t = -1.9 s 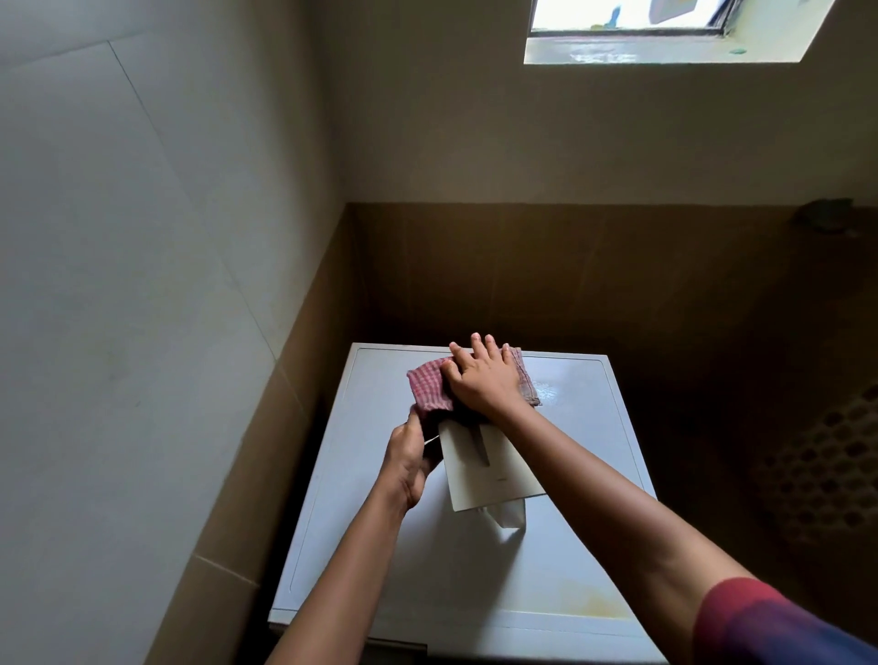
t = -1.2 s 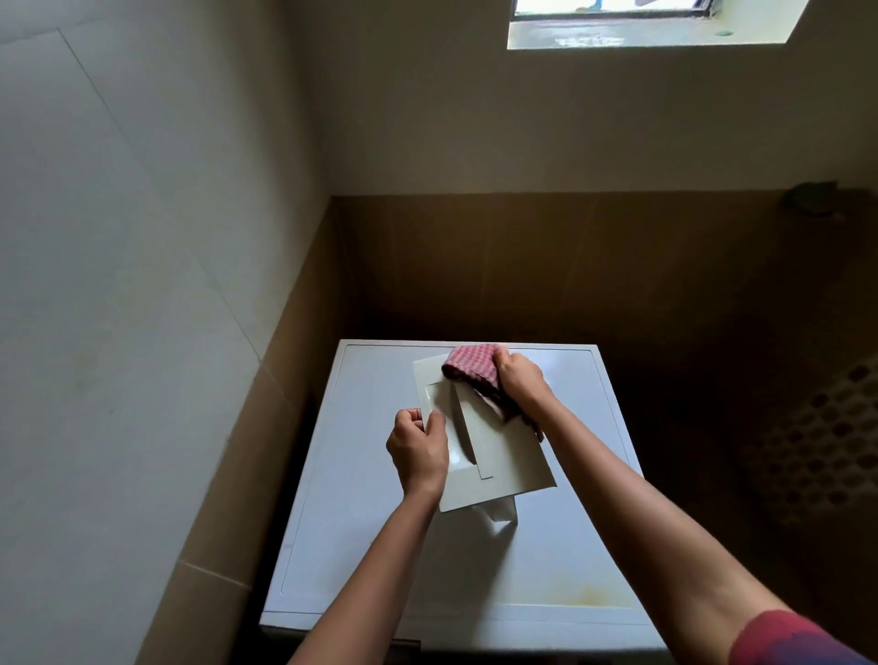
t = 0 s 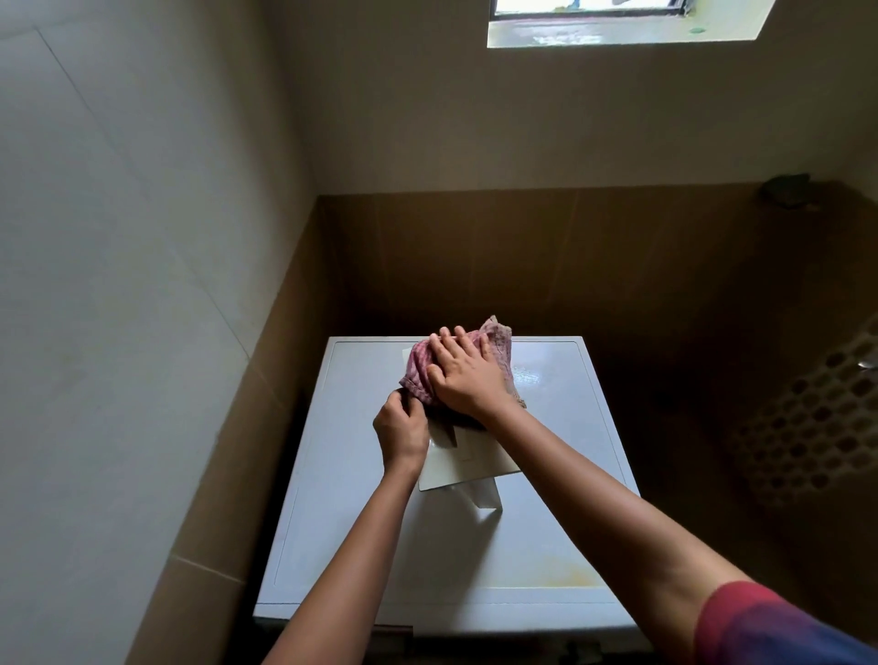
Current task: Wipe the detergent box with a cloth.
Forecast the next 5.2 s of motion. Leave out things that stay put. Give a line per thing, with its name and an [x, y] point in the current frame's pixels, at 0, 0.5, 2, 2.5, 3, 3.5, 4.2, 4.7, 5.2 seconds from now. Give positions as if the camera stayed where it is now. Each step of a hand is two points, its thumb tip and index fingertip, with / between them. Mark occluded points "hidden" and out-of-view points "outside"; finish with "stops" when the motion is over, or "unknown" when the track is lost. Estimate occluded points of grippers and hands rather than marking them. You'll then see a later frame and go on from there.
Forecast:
white plastic detergent drawer: [460, 422] [461, 420] [458, 421] [447, 422] [439, 447] [449, 470] [460, 494] [438, 466] [436, 460]
red checkered cloth: [460, 367] [462, 384] [486, 456] [474, 464] [431, 481] [424, 522] [449, 422] [395, 435] [385, 423]
left hand: [410, 392]/[414, 399] [413, 393]/[422, 403] [405, 395]/[411, 407] [392, 393]/[393, 406] [406, 424]/[393, 451] [414, 448]/[403, 463] [428, 447]/[432, 458] [384, 428]/[409, 441] [373, 430]/[395, 436]
right hand: [430, 363]/[434, 331] [454, 393]/[450, 358] [501, 481]/[481, 450] [475, 438]/[486, 440] [426, 450]/[430, 457] [422, 496]/[415, 492] [444, 411]/[438, 412] [385, 449]/[387, 453] [377, 448]/[381, 433]

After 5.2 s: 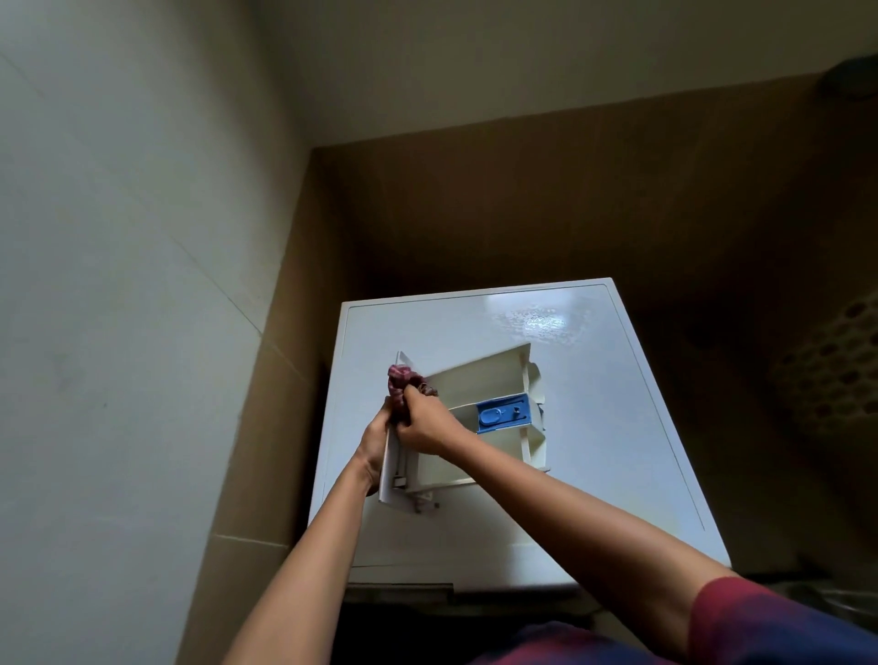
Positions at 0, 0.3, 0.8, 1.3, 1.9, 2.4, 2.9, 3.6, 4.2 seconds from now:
white plastic detergent drawer: [462, 424] [464, 427] [472, 429] [467, 425] [465, 429] [467, 440] [470, 443] [450, 459] [444, 474]
red checkered cloth: [406, 391] [409, 434] [412, 473] [425, 482] [430, 434] [538, 363] [554, 390] [517, 402] [527, 427]
left hand: [395, 398]/[418, 401] [393, 401]/[409, 424] [403, 394]/[417, 416] [400, 392]/[403, 406] [410, 396]/[419, 406] [409, 400]/[423, 412] [433, 400]/[434, 407] [452, 406]/[433, 406] [481, 444]/[462, 410]
right hand: [400, 417]/[403, 401] [410, 463]/[407, 444] [425, 511]/[412, 507] [447, 550]/[439, 539] [416, 450]/[409, 436] [532, 341]/[528, 349] [532, 401]/[530, 382] [481, 390]/[504, 394] [534, 440]/[512, 421]

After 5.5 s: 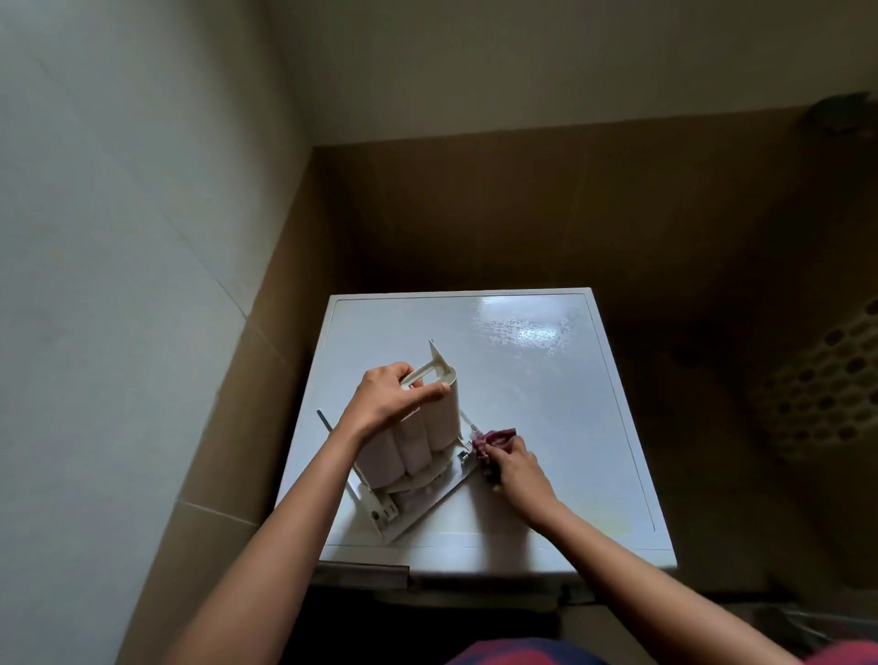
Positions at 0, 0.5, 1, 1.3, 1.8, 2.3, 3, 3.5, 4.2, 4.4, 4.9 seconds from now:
white plastic detergent drawer: [401, 446] [439, 417] [462, 409] [456, 419] [463, 420] [466, 417] [463, 402] [459, 395] [453, 384] stops
red checkered cloth: [492, 450] [474, 367] [431, 346] [480, 381] [442, 341] [447, 343] [465, 377] [497, 415] [493, 416] [503, 450] [501, 373]
left hand: [446, 383]/[417, 395] [414, 351]/[427, 364] [414, 361]/[428, 370] [400, 368]/[414, 380] [411, 360]/[424, 369] [423, 358]/[435, 363] [409, 353]/[426, 356] [406, 349]/[421, 352] [426, 346]/[438, 346] [429, 347]/[440, 345] [426, 344]/[435, 339]
right hand: [499, 485]/[483, 454] [492, 347]/[465, 347] [426, 358]/[426, 322] [480, 370]/[473, 367] [440, 321]/[443, 344] [442, 323]/[433, 331] [465, 375]/[460, 364] [496, 411]/[490, 401] [503, 403]/[490, 396] [506, 424]/[495, 423] [490, 334]/[486, 354]

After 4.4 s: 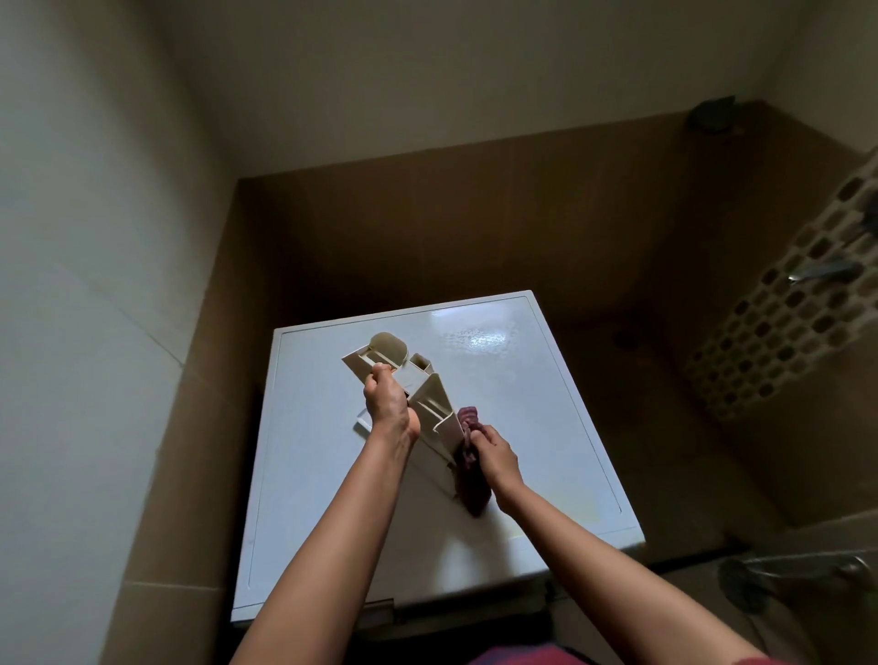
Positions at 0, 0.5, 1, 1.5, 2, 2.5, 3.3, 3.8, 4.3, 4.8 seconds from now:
white plastic detergent drawer: [414, 402] [415, 407] [420, 400] [417, 403] [423, 405] [410, 428] [406, 431] [410, 450] stops
red checkered cloth: [471, 461] [458, 386] [410, 374] [413, 383] [459, 354] [490, 415] [493, 448] [526, 425] [438, 395] [437, 407]
left hand: [384, 370]/[395, 366] [380, 367]/[389, 361] [397, 376]/[406, 368] [372, 412]/[340, 398] [370, 388]/[368, 380] [372, 363]/[364, 350] [352, 422]/[320, 397] [342, 423]/[334, 404] [350, 411]/[332, 397] [349, 403]/[334, 394]
right hand: [470, 434]/[459, 436] [442, 349]/[441, 369] [415, 385]/[408, 366] [409, 381]/[416, 385] [478, 333]/[473, 317] [457, 392]/[472, 398] [477, 428]/[471, 424] [518, 402]/[522, 403] [411, 418]/[422, 407] [411, 424]/[421, 424]

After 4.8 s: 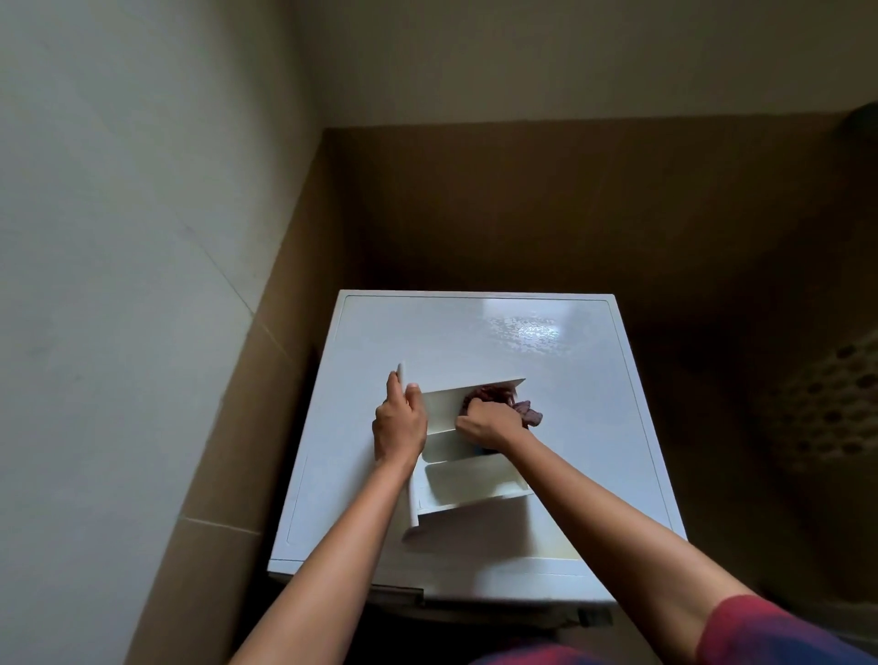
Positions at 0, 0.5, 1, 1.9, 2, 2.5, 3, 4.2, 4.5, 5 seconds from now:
red checkered cloth: [497, 406] [439, 412] [462, 393] [431, 395] [427, 399] [474, 399] [507, 387] [445, 430] [459, 441] [438, 463]
left hand: [410, 386]/[395, 373] [406, 383]/[394, 371] [406, 383]/[396, 371] [406, 382]/[397, 367] [406, 382]/[396, 368] [406, 386]/[394, 372] [410, 383]/[397, 374] [400, 406]/[391, 390] stops
right hand: [467, 418]/[475, 419] [445, 436]/[435, 414] [473, 405]/[466, 380] [438, 406]/[436, 389] [423, 405]/[418, 383] [498, 388]/[479, 377] [518, 401]/[526, 380] [452, 428]/[454, 420] [480, 456]/[474, 425] [439, 470]/[447, 457]

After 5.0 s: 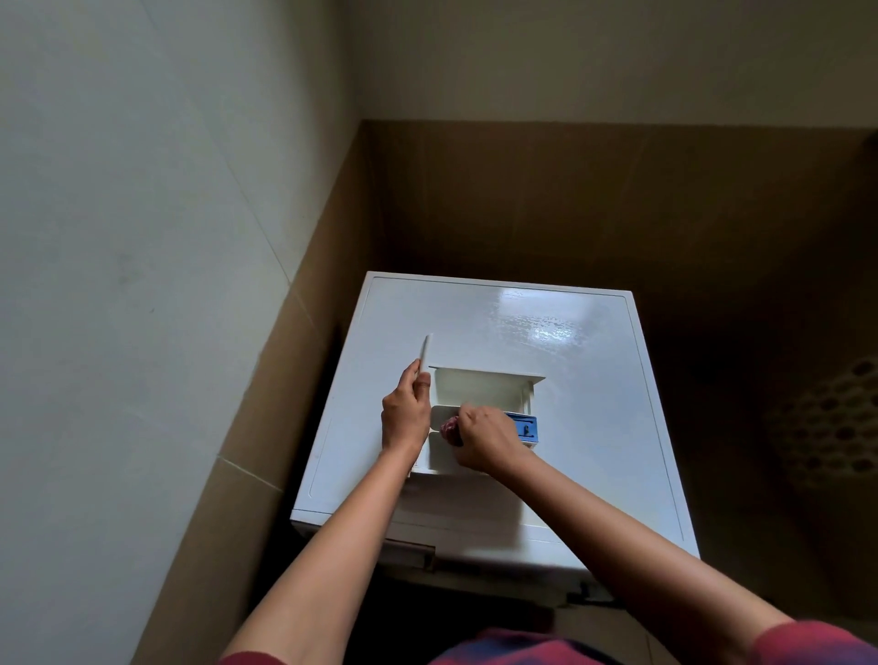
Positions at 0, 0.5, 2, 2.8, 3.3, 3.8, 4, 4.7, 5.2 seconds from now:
red checkered cloth: [457, 429] [459, 442] [462, 447] [438, 457] [507, 465] [466, 461] [454, 459] [566, 446] [555, 466]
right hand: [458, 435]/[465, 424] [443, 441]/[437, 438] [456, 461]/[464, 432] [432, 479]/[439, 459] [483, 497]/[493, 468] [440, 473]/[437, 458] [446, 474]/[444, 458] [572, 447]/[555, 442] [544, 459]/[544, 463]

